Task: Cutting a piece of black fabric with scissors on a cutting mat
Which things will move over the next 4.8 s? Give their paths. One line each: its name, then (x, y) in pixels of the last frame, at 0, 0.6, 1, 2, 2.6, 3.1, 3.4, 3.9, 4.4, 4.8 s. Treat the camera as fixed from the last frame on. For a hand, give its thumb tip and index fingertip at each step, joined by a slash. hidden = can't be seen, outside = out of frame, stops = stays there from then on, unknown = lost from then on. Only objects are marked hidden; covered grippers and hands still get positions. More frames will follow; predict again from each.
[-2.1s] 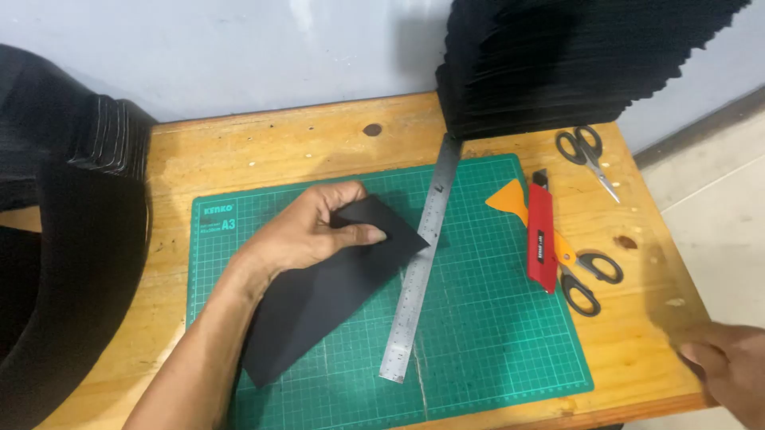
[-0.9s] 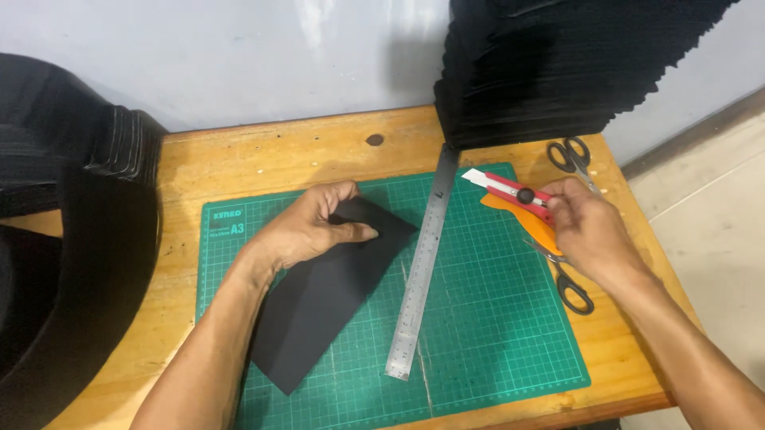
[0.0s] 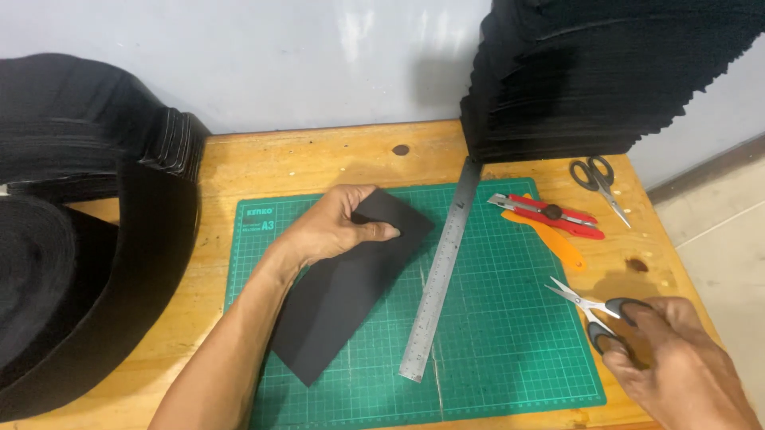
black rectangular fabric piece: (348, 287) (334, 229) (331, 247) (344, 278) (352, 282) (319, 246) (307, 246) (308, 251) (316, 260) (315, 259)
black-handled scissors: (588, 308) (542, 169) (404, 308) (441, 205) (444, 192) (436, 227) (418, 241) stops
left hand: (397, 232)/(389, 227) (358, 179)/(358, 160) (367, 199)/(361, 194) (409, 259)/(399, 232) (415, 246)/(410, 231) (372, 217)/(368, 200) (361, 217)/(353, 205) (365, 224)/(360, 209) (374, 233)/(361, 222) (368, 219)/(373, 212)
right hand: (616, 356)/(619, 305) (507, 206)/(513, 179) (433, 316)/(420, 288) (427, 232)/(448, 196) (425, 228)/(448, 201) (448, 240)/(464, 263) (431, 259)/(438, 274) stops

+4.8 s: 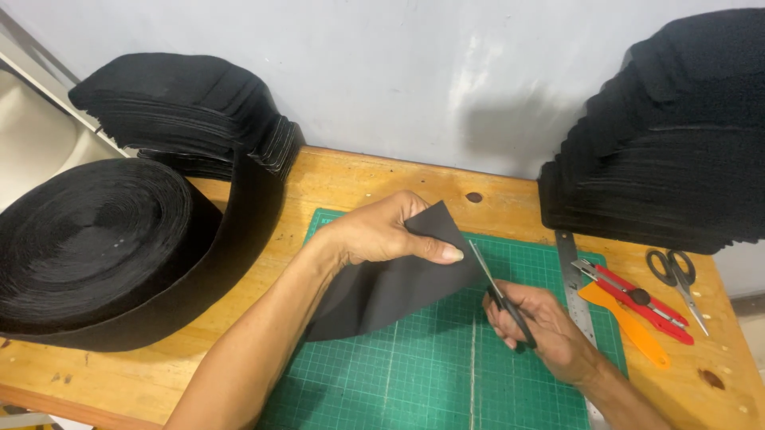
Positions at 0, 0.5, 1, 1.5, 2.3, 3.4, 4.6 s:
black rectangular fabric piece: (394, 282) (397, 287) (405, 296) (407, 278) (411, 284) (418, 299) (393, 268)
black-handled scissors: (496, 289) (492, 293) (512, 273) (496, 293) (502, 301) (495, 290) (604, 247)
left hand: (455, 258)/(457, 252) (461, 270)/(452, 266) (466, 267)/(418, 245) (456, 242)/(447, 247) (463, 240)/(440, 256) (473, 259)/(436, 266) (435, 212)/(428, 219)
right hand: (495, 314)/(499, 330) (489, 314)/(492, 335) (491, 303)/(497, 292) (492, 316)/(487, 327) (493, 320)/(485, 325) (491, 303)/(491, 331) (630, 285)/(547, 282)

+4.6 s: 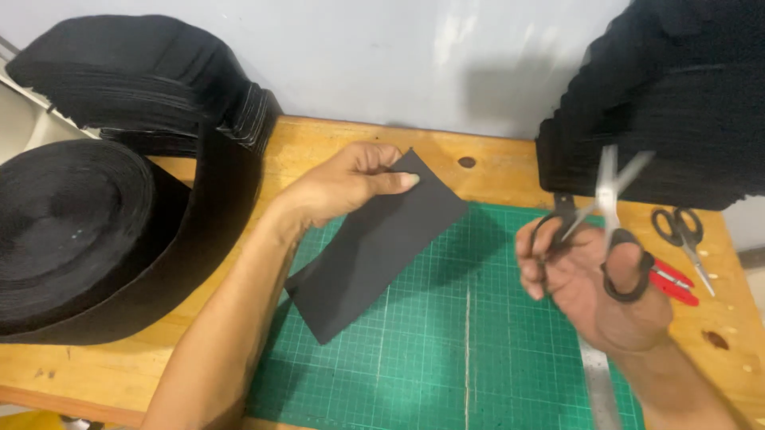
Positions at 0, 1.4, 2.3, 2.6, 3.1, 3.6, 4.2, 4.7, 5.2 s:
black rectangular fabric piece: (373, 245) (422, 301) (390, 279) (404, 305) (437, 266) (409, 192) (413, 178) (407, 225) (440, 266)
black-handled scissors: (605, 213) (573, 210) (518, 257) (535, 247) (522, 233) (514, 243) (527, 226) (486, 266) (511, 259)
left hand: (416, 181)/(409, 189) (489, 253)/(480, 247) (460, 245)/(452, 227) (484, 276)/(485, 265) (470, 187)/(466, 183) (381, 105)/(378, 110) (386, 98)/(382, 104) (427, 134)/(416, 117) (487, 195)/(475, 185)
right hand: (634, 256)/(540, 253) (537, 243)/(567, 218) (508, 280)/(534, 298) (501, 279)/(530, 236) (497, 263)/(510, 243) (488, 268)/(498, 252) (498, 251)/(515, 237) (480, 293)/(488, 275) (497, 283)/(500, 302)

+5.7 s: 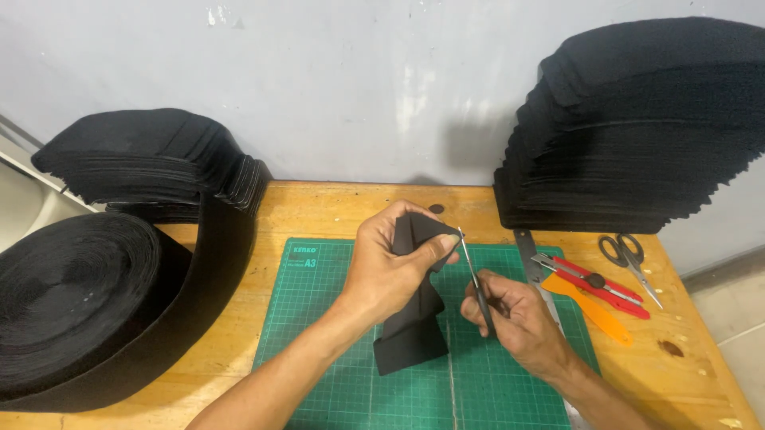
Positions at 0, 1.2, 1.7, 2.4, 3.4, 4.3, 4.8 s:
black rectangular fabric piece: (416, 296) (438, 310) (443, 311) (443, 310) (407, 320) (387, 316) (381, 315)
left hand: (454, 238)/(440, 230) (475, 254)/(452, 253) (473, 251)/(451, 252) (473, 253)/(451, 252) (461, 253)/(445, 251) (453, 256)/(436, 252) (448, 258)/(432, 253)
right hand: (464, 302)/(470, 318) (473, 312)/(470, 321) (471, 307)/(462, 310) (471, 308)/(459, 316) (468, 314)/(473, 328) (467, 314)/(476, 333) (466, 317)/(479, 331)

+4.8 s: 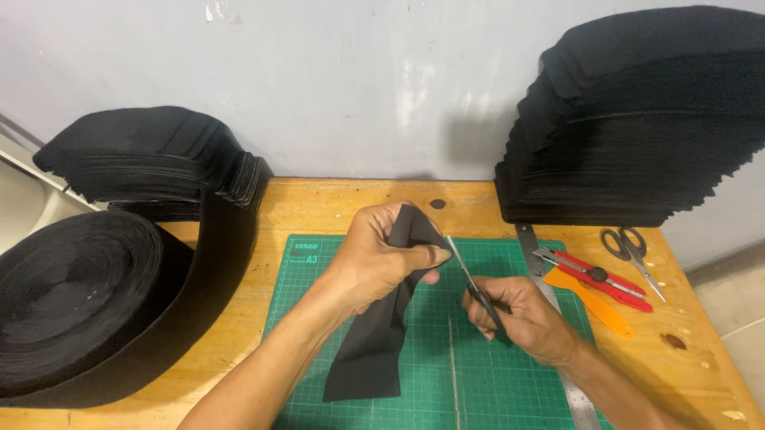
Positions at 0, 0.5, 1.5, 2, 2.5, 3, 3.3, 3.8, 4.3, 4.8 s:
black rectangular fabric piece: (381, 311) (396, 309) (403, 307) (403, 307) (403, 307) (403, 308) (403, 305) (415, 305) (436, 324) (457, 333)
black-handled scissors: (473, 287) (479, 278) (474, 283) (476, 285) (473, 282) (473, 284) (483, 276) (503, 255) (499, 260) (476, 275)
left hand: (448, 253)/(432, 248) (452, 240)/(438, 236) (454, 239)/(439, 236) (451, 240)/(438, 237) (451, 239)/(437, 234) (451, 238)/(439, 235) (446, 233)/(433, 229) (444, 226)/(435, 217) (451, 230)/(438, 224) (459, 237)/(434, 243)
right hand: (467, 312)/(479, 326) (475, 306)/(482, 318) (465, 307)/(471, 322) (471, 308)/(473, 326) (470, 307)/(473, 325) (467, 307)/(476, 325) (478, 302)/(487, 323) (490, 283)/(497, 300) (487, 278)/(487, 299) (462, 296)/(476, 312)

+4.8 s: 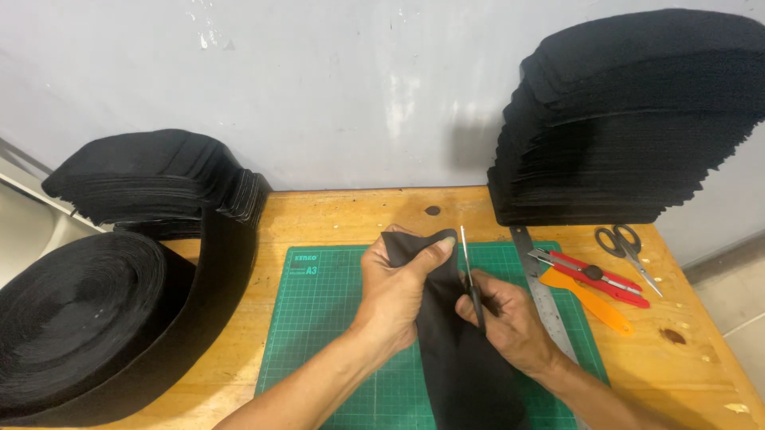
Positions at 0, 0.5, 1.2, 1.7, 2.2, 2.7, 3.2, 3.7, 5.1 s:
black rectangular fabric piece: (452, 334) (451, 335) (451, 337) (442, 334) (429, 339) (418, 339) (407, 336) (381, 312) (430, 319)
black-handled scissors: (470, 277) (465, 279) (476, 272) (476, 271) (512, 244) (526, 227) (506, 240) (518, 229) (499, 249)
left hand: (449, 241)/(425, 248) (449, 242)/(414, 258) (450, 242)/(418, 257) (452, 246)/(414, 259) (470, 267)/(437, 245) (464, 269)/(444, 247) (461, 270)/(448, 258) (433, 251)/(429, 252) (471, 289)/(449, 286)
right hand: (457, 299)/(472, 314) (454, 300)/(453, 311) (465, 291)/(466, 306) (465, 292)/(472, 312) (490, 276)/(506, 237) (505, 253)/(522, 234) (488, 268)/(508, 244) (498, 256)/(518, 239) (480, 278)/(506, 258)

